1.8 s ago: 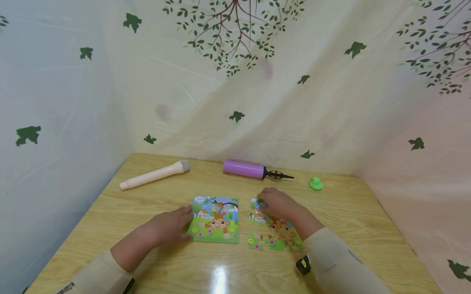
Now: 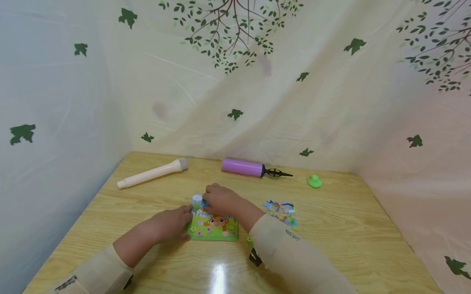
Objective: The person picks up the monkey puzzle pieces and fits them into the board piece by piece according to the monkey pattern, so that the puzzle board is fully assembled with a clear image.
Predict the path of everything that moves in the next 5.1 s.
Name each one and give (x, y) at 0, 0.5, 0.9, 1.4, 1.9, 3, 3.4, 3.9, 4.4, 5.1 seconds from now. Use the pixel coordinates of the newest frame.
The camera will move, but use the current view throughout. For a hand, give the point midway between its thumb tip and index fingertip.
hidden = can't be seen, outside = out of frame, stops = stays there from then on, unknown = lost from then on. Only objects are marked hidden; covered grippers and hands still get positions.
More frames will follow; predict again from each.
puzzle edge piece with branch and monkey tail: (272, 206) (272, 206) (272, 206) (272, 206) (272, 206) (270, 203) (265, 199) (241, 195) (217, 199) (213, 201)
right hand: (205, 205) (204, 205) (205, 204) (220, 194) (258, 192) (272, 204) (268, 200) (243, 196) (219, 201) (213, 203)

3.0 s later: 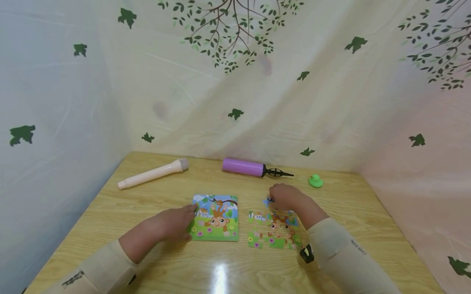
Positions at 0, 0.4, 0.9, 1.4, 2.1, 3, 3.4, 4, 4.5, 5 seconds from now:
puzzle edge piece with branch and monkey tail: (271, 203) (266, 199) (241, 195) (218, 199) stops
right hand: (273, 204) (269, 200) (244, 196) (220, 201) (214, 203) (214, 205) (215, 202) (242, 187) (270, 189) (285, 204)

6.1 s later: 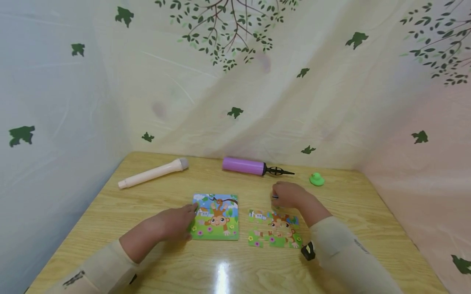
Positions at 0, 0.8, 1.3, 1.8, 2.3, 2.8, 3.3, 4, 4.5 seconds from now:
puzzle corner piece with branch and sky: (277, 201) (239, 199) (228, 201) (226, 201) (225, 202) (228, 203) stops
right hand: (277, 200) (239, 199) (227, 205) (225, 205) (224, 205) (225, 206) (230, 202) (260, 217) (256, 215)

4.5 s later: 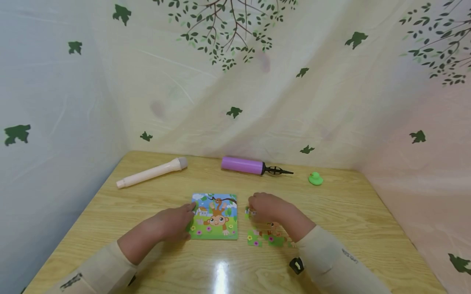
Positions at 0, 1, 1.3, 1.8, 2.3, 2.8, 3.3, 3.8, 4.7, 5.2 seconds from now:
puzzle edge piece with house and fence: (252, 212) (208, 210) (202, 210) stops
right hand: (255, 214) (210, 213) (205, 215) (203, 214) (201, 214) (205, 215) (206, 216) (206, 217) (210, 217) (251, 203)

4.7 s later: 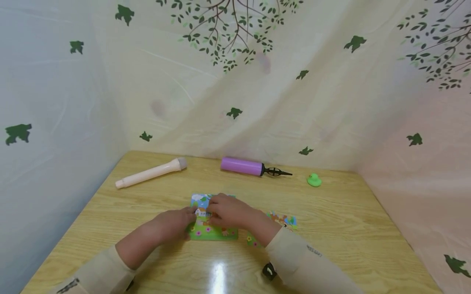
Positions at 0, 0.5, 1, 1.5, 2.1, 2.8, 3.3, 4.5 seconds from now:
puzzle piece with monkey face: (276, 218) (276, 218) (274, 219) (267, 215) (254, 212) (226, 214) (215, 215) (213, 217)
right hand: (210, 217) (250, 203) (272, 221) (267, 215) (255, 212) (226, 211) (213, 214) (216, 219)

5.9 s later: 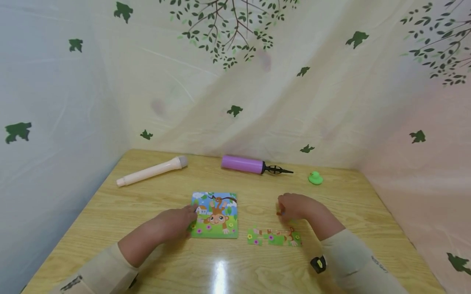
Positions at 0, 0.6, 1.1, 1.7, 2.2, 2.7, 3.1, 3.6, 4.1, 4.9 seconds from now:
puzzle edge piece with monkey ear and tree: (284, 214) (266, 212) (244, 209) (224, 212) (226, 214) (230, 214) (230, 214) (230, 214) (230, 214) hidden
green puzzle corner piece with flowers: (255, 237) (255, 237) (255, 237) (255, 237) (255, 237) (255, 237) (255, 237) (254, 237) (248, 236) (203, 228)
right hand: (282, 216) (268, 214) (244, 211) (220, 212) (220, 215) (227, 214) (243, 218) (257, 239) (251, 237) (206, 224)

